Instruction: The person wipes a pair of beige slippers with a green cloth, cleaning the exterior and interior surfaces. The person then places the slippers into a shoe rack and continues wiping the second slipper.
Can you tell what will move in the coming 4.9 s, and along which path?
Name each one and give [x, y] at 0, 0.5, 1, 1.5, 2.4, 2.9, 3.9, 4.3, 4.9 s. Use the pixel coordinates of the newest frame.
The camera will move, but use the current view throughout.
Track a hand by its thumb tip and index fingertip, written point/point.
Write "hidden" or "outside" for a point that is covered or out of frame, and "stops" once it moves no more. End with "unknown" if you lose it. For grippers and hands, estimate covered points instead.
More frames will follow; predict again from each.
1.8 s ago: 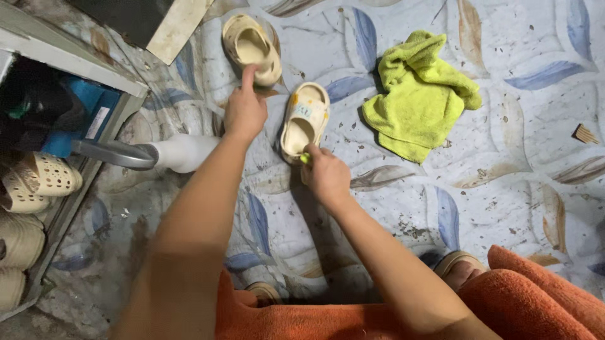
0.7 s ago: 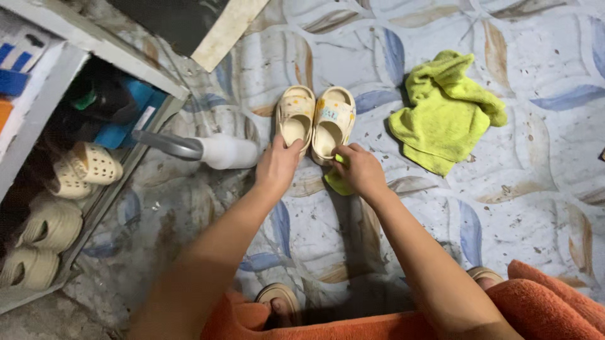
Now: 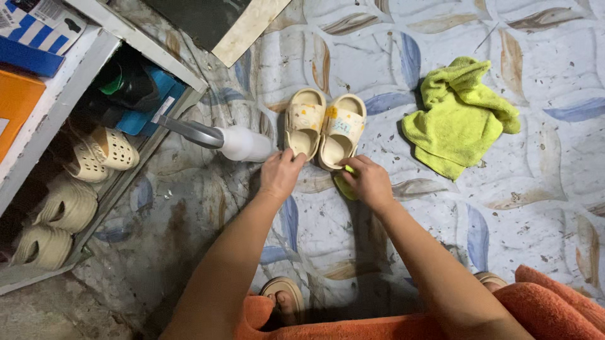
beige slipper with blue lettering: [342, 130] [343, 130] [341, 128] [352, 120] [335, 103] [322, 104] [330, 122] [330, 140] [322, 139]
small green cloth: [345, 183] [343, 182] [356, 176] [386, 142] [386, 82] [357, 115] [358, 129] [352, 120] [343, 130]
left hand: [297, 163]/[300, 162] [298, 162]/[300, 161] [311, 163]/[316, 147] [331, 117]/[343, 125] [341, 124]/[340, 122] [340, 127]/[334, 124] [330, 139]/[324, 126] [336, 142]/[330, 126] [336, 133]/[328, 125]
right hand: [342, 173]/[341, 164] [341, 172]/[340, 163] [382, 147]/[389, 147] [405, 116]/[400, 119] [385, 95]/[394, 98] [352, 120]/[360, 110] [359, 118]/[362, 107] [349, 110]/[354, 103] [342, 117]/[342, 114]

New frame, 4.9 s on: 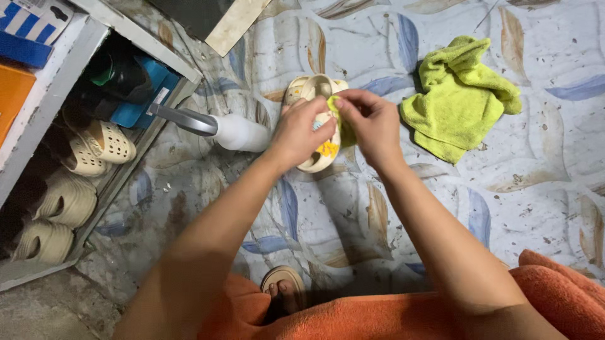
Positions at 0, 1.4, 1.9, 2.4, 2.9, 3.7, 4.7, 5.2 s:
beige slipper with blue lettering: [320, 127] [337, 104] [334, 114] [309, 73] [299, 64] [299, 101] [98, 189] [27, 206]
small green cloth: [342, 118] [366, 86] [361, 110] [318, 150] [318, 122] [364, 128] [171, 261] [131, 255]
left hand: [335, 121]/[327, 113] [343, 103]/[328, 100] [344, 115]/[331, 110] [317, 78]/[302, 80] [305, 64]/[291, 72] [305, 102]/[296, 86] [112, 196]/[129, 178] [28, 232]/[55, 205]
right hand: [341, 104]/[340, 101] [372, 66]/[373, 70] [361, 68]/[364, 69] [329, 100]/[334, 100] [320, 107]/[326, 106] [370, 94]/[379, 78] [125, 248]/[95, 227] [89, 259]/[78, 243]

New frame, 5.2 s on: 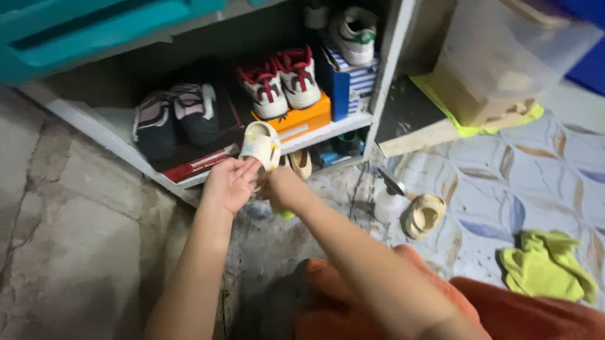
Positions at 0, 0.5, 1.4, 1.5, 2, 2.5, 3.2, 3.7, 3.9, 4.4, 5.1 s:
beige slipper with blue lettering: [259, 148] [269, 141] [267, 149] [270, 144] [274, 138] [269, 137] [254, 147] [257, 142] [257, 141] [256, 140] [235, 140]
small green cloth: [283, 210] [280, 189] [280, 195] [281, 189] [282, 185] [279, 185] [271, 195] [270, 190] [267, 186] [265, 185] [245, 195]
black and pink shoe: [196, 111] [196, 111] [169, 71] [163, 65] [157, 47] [153, 50] [147, 45] stops
black and pink shoe: [154, 123] [154, 123] [154, 123] [154, 123] [154, 123] [154, 123] [126, 104] [111, 77] [119, 70] [115, 70] [114, 68]
left hand: [240, 163]/[253, 157] [221, 136]/[206, 120] [193, 103]/[173, 87] [192, 100]/[173, 84] [182, 84]/[162, 64] [183, 82]/[159, 62] [146, 138]/[125, 118] [148, 108]/[129, 97] [150, 102]/[130, 88] [144, 100]/[119, 86] [227, 172]/[225, 168]
right hand: [260, 197]/[259, 185] [271, 169]/[270, 160] [259, 173]/[266, 162] [262, 168]/[270, 157] [265, 162]/[273, 153] [262, 160]/[269, 150] [249, 174]/[256, 162] [251, 169]/[256, 158] [252, 166]/[257, 157] [249, 166]/[253, 159] [233, 176]/[233, 164]

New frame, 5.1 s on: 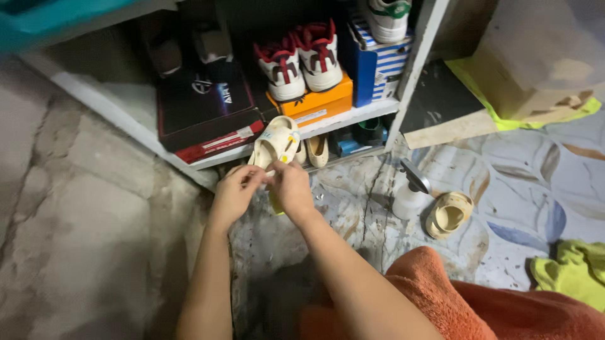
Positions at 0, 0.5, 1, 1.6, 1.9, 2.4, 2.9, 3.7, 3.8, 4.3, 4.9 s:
beige slipper with blue lettering: [275, 144] [221, 83] [215, 71] [222, 68] [264, 107] [291, 138] [293, 142] [297, 141] stops
small green cloth: [276, 202] [273, 201] [273, 205] [271, 203] [313, 184] hidden hidden hidden hidden hidden hidden
black and pink shoe: [213, 42] [213, 42] [213, 42] [213, 42] [213, 42] [213, 42] [212, 33] stops
black and pink shoe: [165, 54] [165, 54] [165, 54] [165, 54] [165, 54] [165, 54] [165, 54] [165, 54] [165, 54] [165, 54] [165, 42]
left hand: [262, 176]/[260, 171] [240, 127]/[227, 123] [239, 115]/[230, 103] [235, 114]/[232, 106] [261, 147]/[257, 135] [228, 92]/[218, 68] [215, 72]/[211, 57] [216, 64]/[214, 51] [216, 65]/[213, 52] [208, 67]/[198, 50] [183, 76]/[180, 67]
right hand: [266, 181]/[270, 168] [267, 179]/[289, 152] [268, 185]/[284, 164] [266, 182]/[281, 163] [272, 168]/[278, 126] [282, 167]/[283, 159] [292, 178]/[290, 169] [296, 177]/[298, 170] stops

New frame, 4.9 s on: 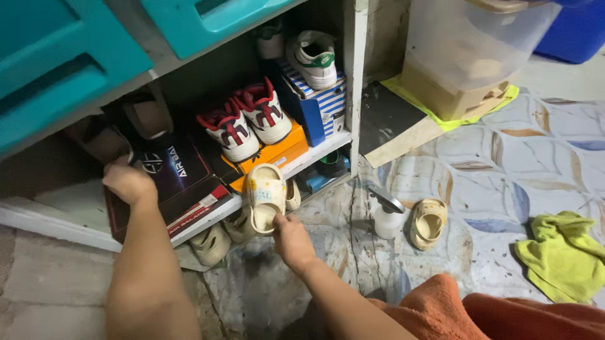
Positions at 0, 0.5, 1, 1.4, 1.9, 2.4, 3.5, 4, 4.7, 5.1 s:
beige slipper with blue lettering: [266, 197] [270, 198] [265, 233] [233, 222] [166, 180] [172, 169] [165, 167] [191, 184] stops
small green cloth: hidden hidden hidden [254, 260] [271, 271] [271, 276] [261, 266] [261, 243] [383, 182] [482, 183]
black and pink shoe: [104, 142] [108, 161] [108, 161] [108, 161] [108, 161] [108, 161] [108, 161] [108, 161] hidden hidden
left hand: [132, 166]/[127, 158] [136, 163]/[124, 155] [249, 262]/[257, 227] [223, 232]/[213, 226] [186, 192]/[174, 191] [197, 188]/[188, 184] [191, 189]/[180, 183] [229, 218]/[218, 210] [369, 137]/[366, 137] [510, 139]/[502, 141]
right hand: [276, 233]/[276, 225] [272, 234]/[271, 226] [261, 255]/[256, 238] [249, 245]/[264, 208] [263, 251]/[274, 236] [261, 260]/[271, 246] [259, 259]/[263, 254] [265, 239]/[269, 234] [388, 160]/[368, 144] [511, 184]/[480, 170]

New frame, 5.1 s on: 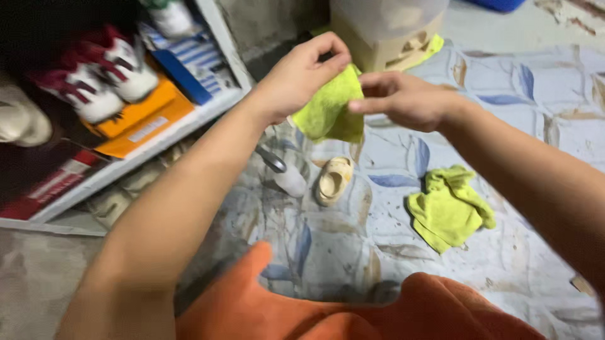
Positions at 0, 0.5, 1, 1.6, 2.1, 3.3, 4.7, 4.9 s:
beige slipper with orange spots: [334, 180] [356, 163] [346, 152] [394, 162] [408, 155] [387, 130] [391, 142] [392, 142]
small green cloth: [331, 109] [426, 167] [415, 179] [402, 136] [417, 125] [391, 170] [442, 164] [439, 165]
left hand: [348, 59]/[346, 63] [360, 143]/[356, 143] [351, 168]/[344, 163] [391, 160]/[391, 162] [404, 157]/[403, 160] [381, 141]/[379, 143] [382, 144]/[384, 151] [385, 145]/[385, 153]
right hand: [354, 108]/[336, 98] [424, 152]/[420, 157] [416, 170]/[410, 167] [413, 158]/[402, 143] [422, 150]/[415, 126] [418, 193]/[390, 164] [456, 163]/[450, 156] [453, 160]/[447, 163]

